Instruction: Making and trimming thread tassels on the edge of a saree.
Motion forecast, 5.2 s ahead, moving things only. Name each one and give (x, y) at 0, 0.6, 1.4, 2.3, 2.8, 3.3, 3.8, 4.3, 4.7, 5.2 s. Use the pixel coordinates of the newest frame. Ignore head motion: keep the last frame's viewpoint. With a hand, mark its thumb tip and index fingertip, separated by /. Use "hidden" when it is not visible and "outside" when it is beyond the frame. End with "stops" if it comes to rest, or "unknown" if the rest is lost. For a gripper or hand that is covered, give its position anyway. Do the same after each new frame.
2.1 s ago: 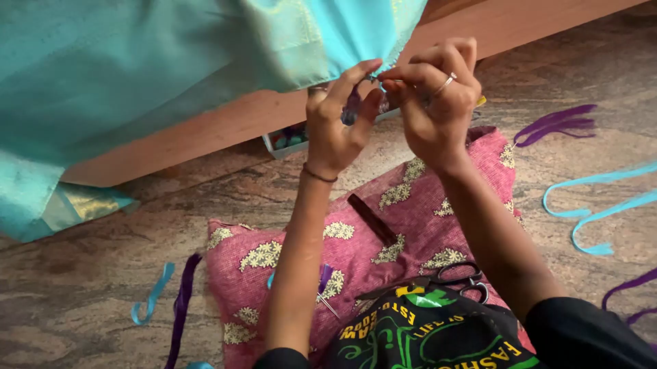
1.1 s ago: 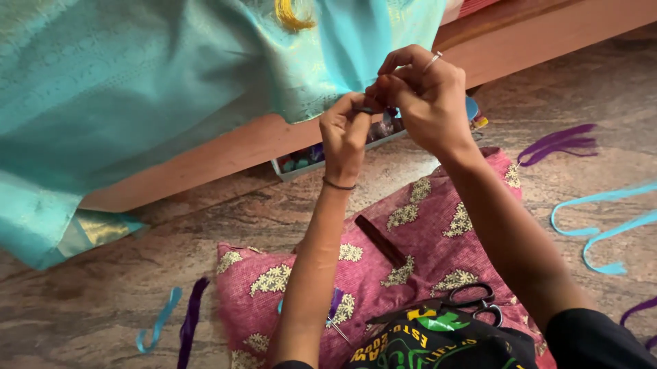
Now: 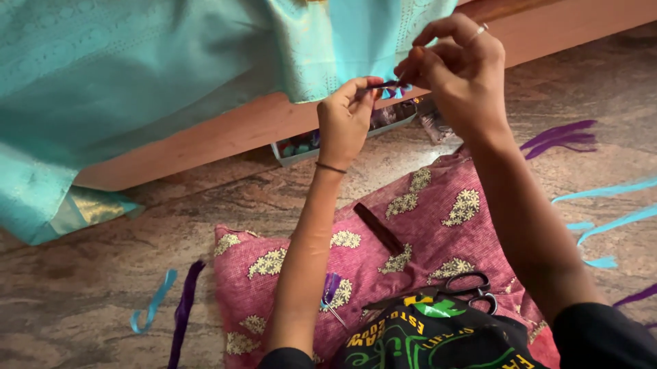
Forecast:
turquoise silk saree: (195, 64) (214, 97) hidden hidden (177, 114) (177, 114) (202, 81) (213, 64) (232, 69) (232, 74)
short purple thread bundle: (384, 85) (375, 87) (375, 87) (375, 87) (375, 87) (375, 87) (375, 87) (379, 100) (391, 101) (392, 101)
short purple thread bundle: (332, 286) (332, 286) (332, 286) (291, 238) (390, 189) (406, 168) (433, 171) (432, 158) (418, 127) (407, 130)
sewing needle: (404, 72) (454, 166) (487, 229) stops
sewing needle: hidden hidden hidden (334, 214) (394, 138) (417, 122) (421, 128) hidden hidden hidden
left hand: (372, 90)/(379, 82) (350, 106)/(360, 66) (238, 225)/(241, 215) (281, 203)/(285, 194) (383, 176)/(381, 167) (367, 155)/(367, 152) (361, 75)/(349, 87) (375, 76)/(365, 77) (390, 101)/(385, 102) (389, 104)/(388, 107)
right hand: (422, 48)/(417, 42) (470, 199)/(472, 195) (357, 285)/(336, 284) (342, 207)/(337, 206) (394, 137)/(395, 135) (416, 122)/(416, 122) (426, 125)/(425, 122) (419, 124)/(416, 120) (394, 109)/(388, 107) (402, 96)/(397, 94)

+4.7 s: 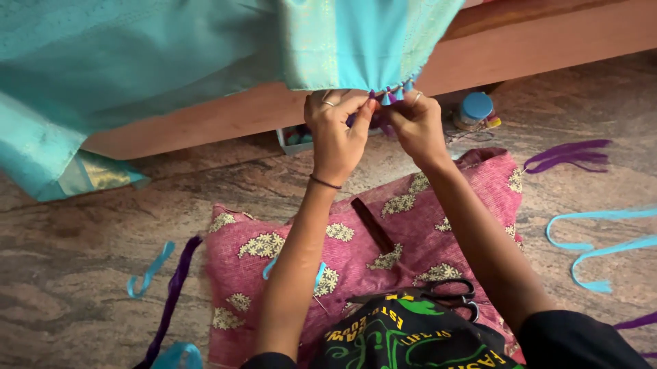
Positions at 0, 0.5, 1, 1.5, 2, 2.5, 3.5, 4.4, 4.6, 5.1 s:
turquoise silk saree: (200, 51) (198, 55) (208, 76) (192, 32) (176, 49) (185, 64) (186, 93) (152, 110) (152, 112) (195, 106)
short purple thread bundle: (386, 125) (376, 127) (374, 131) (378, 122) (383, 111) (388, 98) (390, 101) (402, 94) (398, 104) (386, 105)
sewing needle: hidden hidden hidden hidden hidden (411, 46) (403, 75) (430, 100) (409, 125) (419, 147)
left hand: (375, 101)/(370, 101) (372, 103)/(373, 106) (371, 107)/(373, 111) (370, 116)/(373, 102) (383, 100)/(388, 94) (386, 98)/(392, 96) (388, 104)/(394, 103) (388, 111)/(392, 110) (382, 108)/(386, 104) (377, 107)/(382, 100)
right hand: (385, 110)/(379, 108) (391, 98)/(387, 96) (387, 99)/(383, 96) (378, 99)/(388, 80) (371, 101)/(371, 94) (412, 33)/(409, 35) (415, 45)/(415, 40) (459, 65)/(462, 56) (453, 98)/(453, 94) (418, 174)/(412, 171)

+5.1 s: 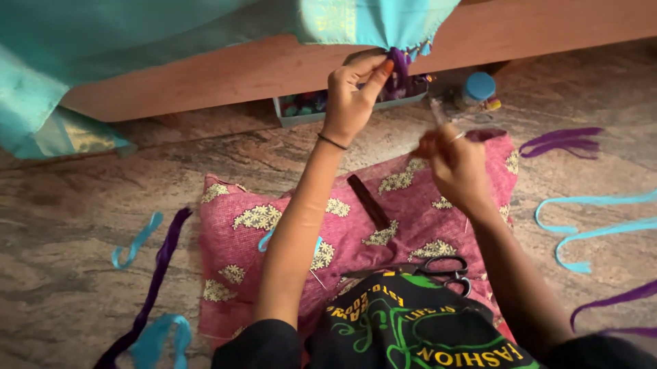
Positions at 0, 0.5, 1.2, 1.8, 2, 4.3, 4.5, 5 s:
turquoise silk saree: (200, 26) (211, 15) (215, 6) (210, 10) (211, 12) (70, 75) (173, 35) (181, 12)
short purple thread bundle: (398, 68) (394, 69) (363, 84) (390, 77) (398, 64) hidden hidden (389, 70)
short blue thread bundle: (265, 241) (265, 241) (265, 241) (265, 241) (265, 241) (352, 163) (384, 111) (379, 130)
sewing needle: (435, 111) (456, 237) stops
left hand: (391, 66)/(395, 60) (388, 65)/(394, 62) (379, 75)/(381, 54) (402, 53)/(400, 65) (405, 68)/(396, 68) (377, 39)/(372, 61) (371, 57)/(374, 67) (391, 68)/(394, 75)
right hand: (428, 144)/(422, 140) (444, 175)/(448, 172) (391, 67)/(386, 69) (393, 86)/(381, 89) (411, 72)/(403, 67) (369, 143)/(367, 137) (410, 89)/(412, 83) (403, 76)/(405, 75)

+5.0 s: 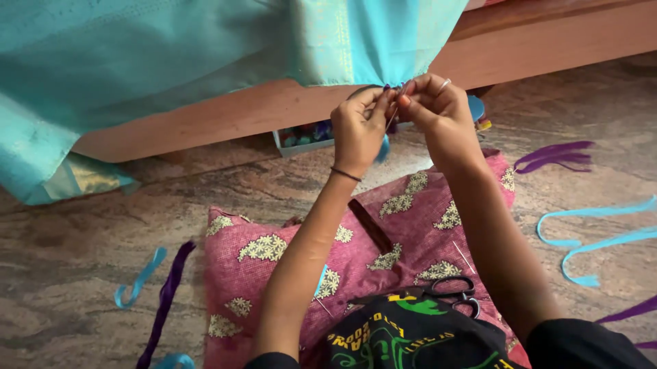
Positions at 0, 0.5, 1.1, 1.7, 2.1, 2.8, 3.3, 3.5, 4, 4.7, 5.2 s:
turquoise silk saree: (200, 51) (208, 45) (207, 48) (203, 36) (207, 42) (214, 50) (216, 51) (216, 51) (217, 50) (211, 39) (207, 36)
short purple thread bundle: (388, 92) (385, 82) (376, 82) hidden hidden hidden hidden hidden hidden hidden hidden
short blue thread bundle: (383, 150) (398, 139) (397, 144) (357, 115) (385, 119) hidden hidden hidden (369, 113) (373, 112) (378, 112)
sewing needle: (393, 115) (415, 108) (422, 115) hidden hidden hidden hidden hidden hidden (387, 81) (404, 71)
left hand: (390, 91)/(393, 96) (389, 83)/(385, 84) (379, 84)/(375, 83) (381, 97)/(371, 93) (385, 99)/(376, 96) (388, 98)/(382, 97) (389, 97)/(383, 97) (390, 96)/(385, 97) (395, 96)/(388, 98) (381, 101)/(379, 97) (382, 103)/(384, 98)
right hand: (402, 98)/(404, 97) (419, 100)/(421, 99) (428, 118)/(431, 116) (378, 106)/(375, 97) (382, 106)/(381, 96) (384, 103)/(380, 97) (383, 104)/(379, 99) (382, 104)/(378, 100) (388, 95)/(380, 94) (407, 98)/(425, 82) (387, 87)/(386, 88)

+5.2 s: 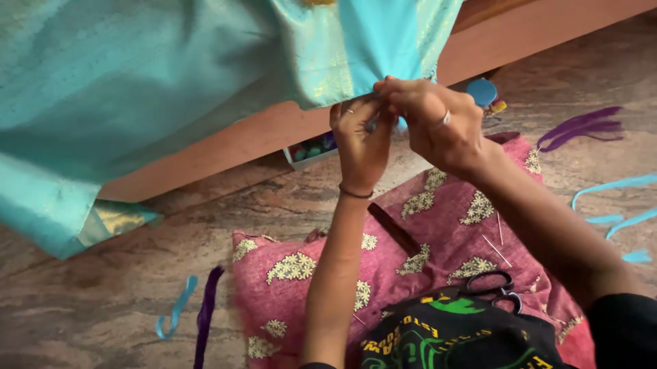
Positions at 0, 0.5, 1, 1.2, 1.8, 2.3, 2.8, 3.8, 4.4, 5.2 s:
turquoise silk saree: (210, 70) (215, 70) (216, 74) (210, 84) (201, 85) (197, 84) (204, 92) (198, 88) stops
short blue thread bundle: (401, 123) (428, 106) (442, 95) (457, 97) (435, 100) (410, 116) (396, 114) (392, 98) (395, 99) (375, 99)
sewing needle: (415, 69) (437, 54) (444, 63) (447, 66) (457, 77) (434, 97) (431, 170) hidden hidden hidden
left hand: (396, 105)/(397, 100) (414, 108)/(416, 96) (432, 106)/(443, 87) (438, 107)/(445, 90) (421, 110)/(424, 119) (405, 115)/(401, 109) (391, 114)/(398, 101) (389, 104)/(387, 93) (390, 106)/(384, 99) (380, 121)/(375, 96)
right hand: (401, 89)/(401, 91) (442, 29)/(444, 38) (505, 26)/(504, 41) (510, 15)/(502, 28) (496, 42)/(478, 54) (457, 92)/(443, 98) (451, 172)/(439, 166) (414, 91)/(412, 82) (407, 92)/(405, 92) (388, 97)/(387, 102)

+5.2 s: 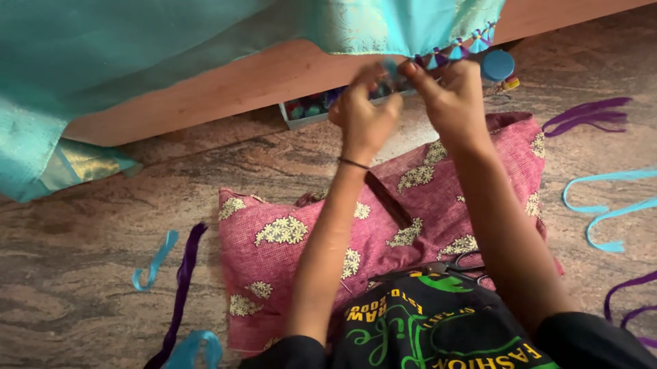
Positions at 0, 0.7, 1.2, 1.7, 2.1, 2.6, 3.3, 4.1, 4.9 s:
turquoise silk saree: (205, 36) (202, 42) (179, 45) (154, 48) (133, 51) (154, 49) (164, 48) (176, 32) (188, 40)
short blue thread bundle: (391, 72) (423, 70) (399, 75) (375, 80) (355, 84) hidden hidden hidden hidden
short blue thread bundle: hidden (333, 245) (333, 245) (333, 245) (367, 114) (371, 123) (386, 128) (370, 101) (372, 105)
sewing needle: hidden (349, 282) hidden hidden hidden (370, 91) (412, 86) hidden hidden
left hand: (393, 96)/(391, 69) (424, 58)/(426, 67) unknown
right hand: (406, 70)/(404, 76) (414, 85)/(409, 92) (375, 202)/(370, 196) (352, 275)/(345, 267) (384, 90)/(387, 84) (385, 87)/(387, 83) (410, 106)/(412, 101) (380, 81)/(377, 75) (387, 70)/(384, 59)

